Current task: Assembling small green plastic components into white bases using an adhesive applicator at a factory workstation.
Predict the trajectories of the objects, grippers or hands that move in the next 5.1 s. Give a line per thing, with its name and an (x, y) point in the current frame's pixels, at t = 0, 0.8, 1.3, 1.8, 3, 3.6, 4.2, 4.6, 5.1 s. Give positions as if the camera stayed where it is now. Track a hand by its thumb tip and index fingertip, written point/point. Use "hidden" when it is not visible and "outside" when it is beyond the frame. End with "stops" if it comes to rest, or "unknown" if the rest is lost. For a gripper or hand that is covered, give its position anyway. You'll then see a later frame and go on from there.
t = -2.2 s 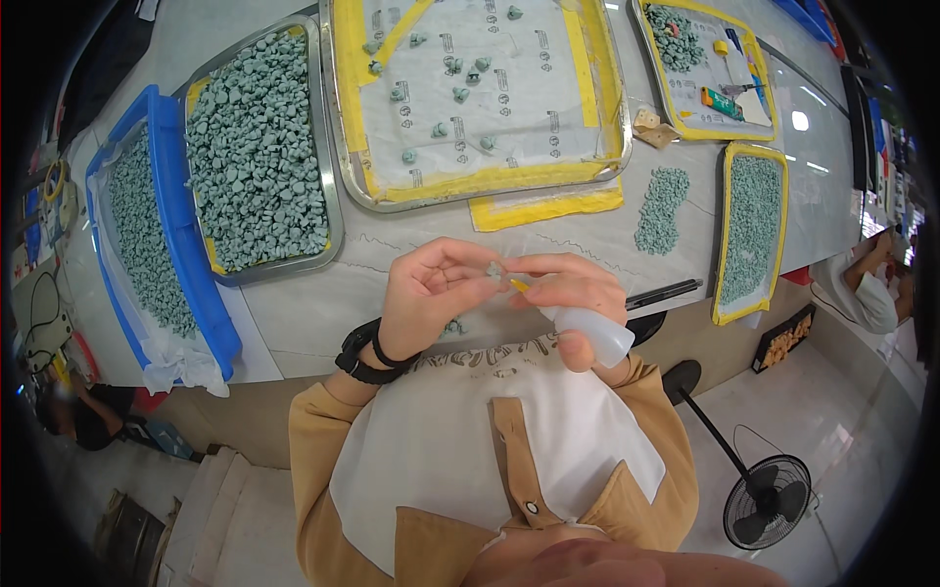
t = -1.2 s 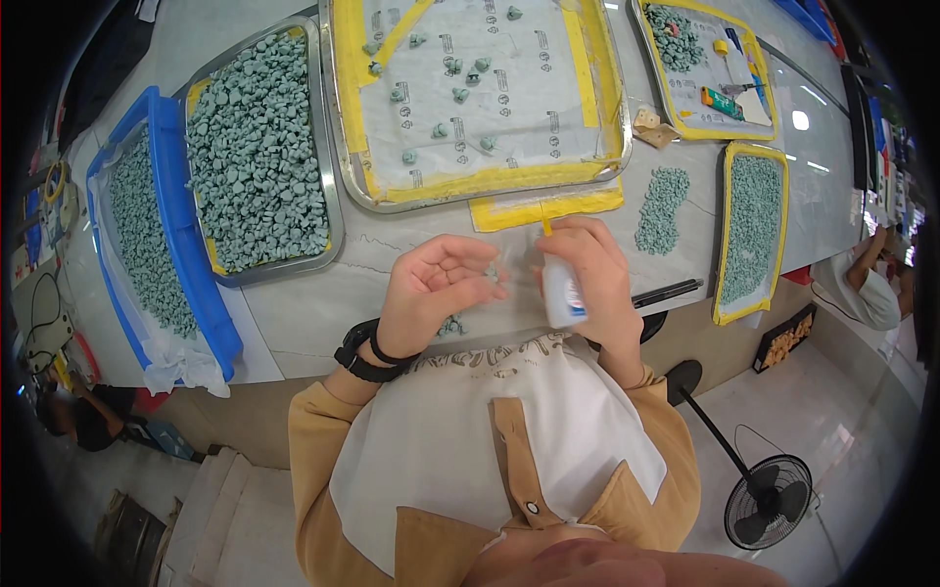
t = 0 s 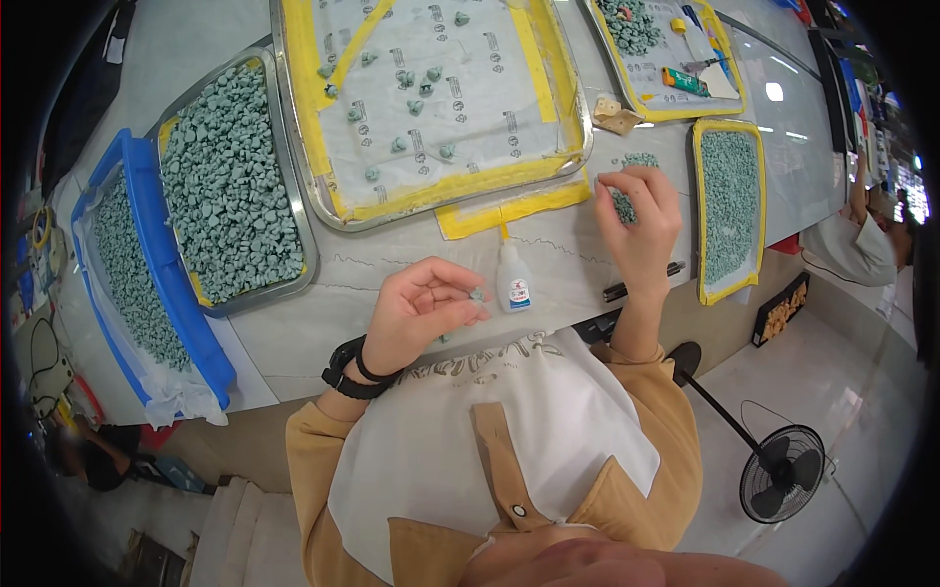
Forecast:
small green stone-like piece: (476, 295) (484, 294) (473, 284) (466, 276) (477, 285) stops
tiny green chip: (599, 181) (490, 285) (478, 279) (470, 273) (481, 283) hidden hidden hidden (478, 283)
left hand: (465, 307)/(474, 283) (474, 312)/(485, 278) (470, 300)/(472, 263) (463, 294)/(460, 262) (465, 299)/(475, 274) stops
right hand: (603, 198)/(607, 188) (508, 294)/(498, 276) (506, 293)/(489, 278) (505, 297)/(478, 266) (502, 293)/(491, 283) (504, 299)/(493, 287) (504, 293)/(494, 285) (506, 292)/(494, 285) (497, 293)/(492, 280)

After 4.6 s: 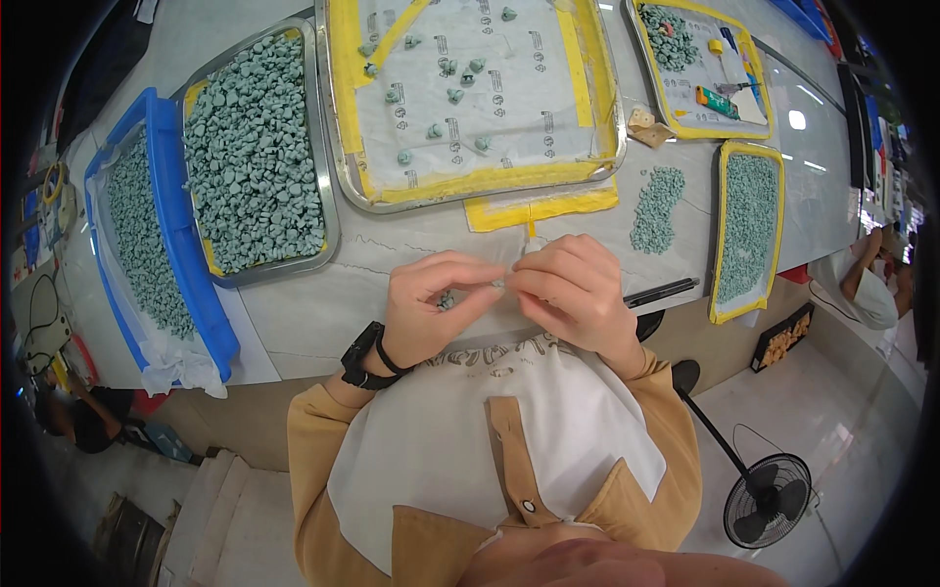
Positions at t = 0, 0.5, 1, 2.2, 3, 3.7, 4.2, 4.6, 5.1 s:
small green stone-like piece: (499, 283) (496, 278) (490, 277) (479, 271) (489, 283) (493, 284) (502, 276) (498, 289) (491, 288)
left hand: (487, 292)/(497, 270) (481, 290)/(493, 267) (478, 289)/(491, 269) (466, 284)/(471, 261) (479, 295)/(486, 265) (486, 296)/(490, 273) (484, 288)/(500, 265) (490, 299)/(498, 273) (478, 295)/(492, 276)
right hand: (526, 289)/(518, 279) (518, 288)/(516, 274) (514, 285)/(511, 272) (495, 281)/(494, 267) (507, 285)/(505, 272) (518, 291)/(509, 282) (540, 284)/(538, 262) (512, 290)/(513, 279) (515, 290)/(507, 281)

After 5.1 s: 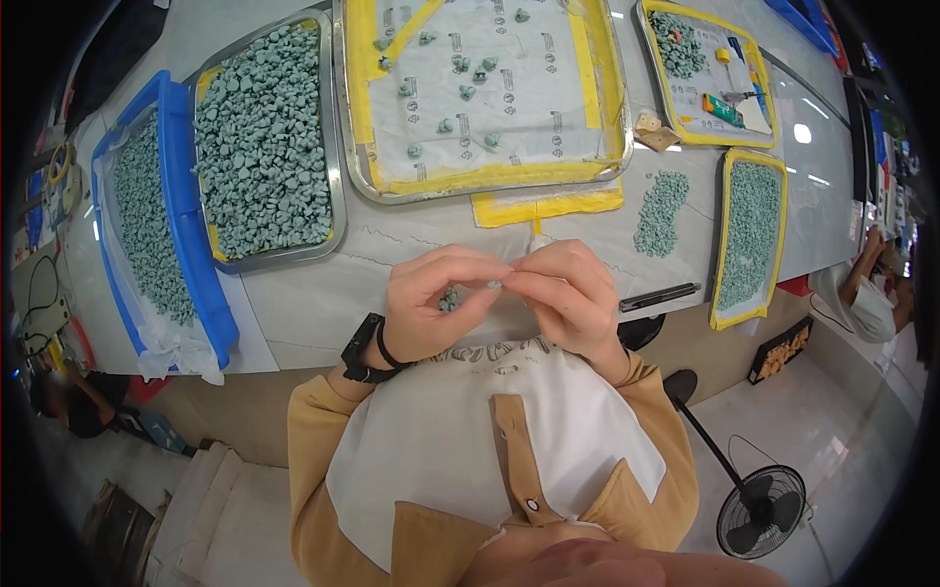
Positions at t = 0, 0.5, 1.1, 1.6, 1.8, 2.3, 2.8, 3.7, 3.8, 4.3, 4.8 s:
white glue bottle with yellow nozzle: (539, 244) (539, 279) (604, 340) (602, 340) (601, 341) (610, 340) (645, 346) (562, 301) (540, 277) (547, 283) (547, 283)
small green stone-like piece: (495, 283) (486, 279) (478, 282) (488, 289) (488, 290) (494, 283) (457, 204) (393, 75) stops
green lighter: (723, 109) (723, 109) (723, 109) (723, 109) (723, 109) (723, 109) (723, 109) (723, 109) (723, 109) (713, 104) (601, 222)
left hand: (482, 290)/(497, 271) (476, 290)/(491, 268) (470, 290)/(484, 270) (478, 295)/(496, 276) (477, 296)/(498, 278) (478, 288)/(493, 268) (468, 236)/(481, 216) (456, 248)/(474, 236) (456, 251)/(473, 237) (457, 246)/(469, 228) (457, 245)/(469, 228)
right hand: (519, 286)/(512, 276) (528, 317)/(531, 254) (601, 376)/(541, 307) (580, 346)/(535, 310) (570, 342)/(534, 312) (589, 350)/(548, 307) (619, 354)/(604, 293) (542, 278)/(553, 242) (552, 262)/(552, 235) (717, 109)/(717, 92) (576, 216)/(596, 219)

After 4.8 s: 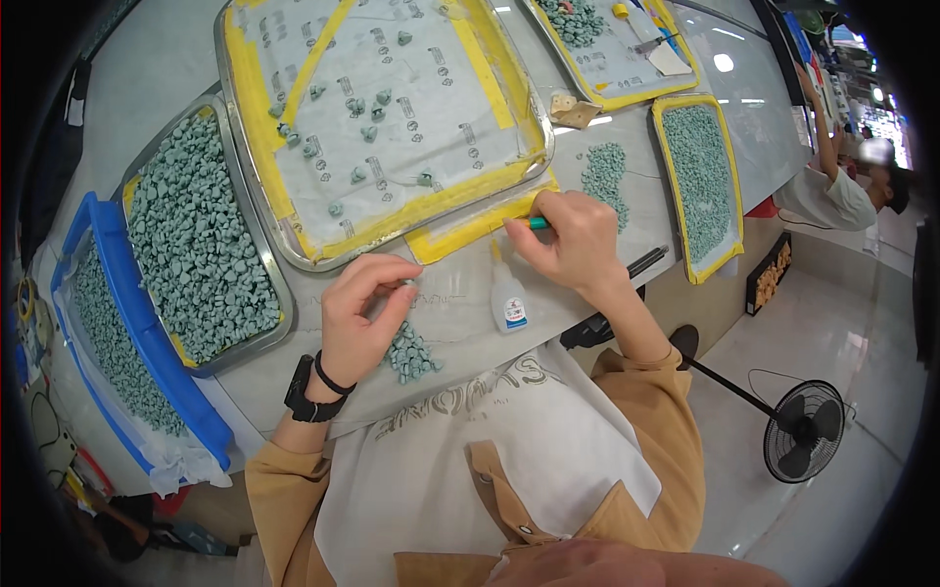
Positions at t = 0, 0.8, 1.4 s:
left hand: (407, 289)/(413, 269) (432, 336)/(447, 327) (431, 337)/(446, 330)

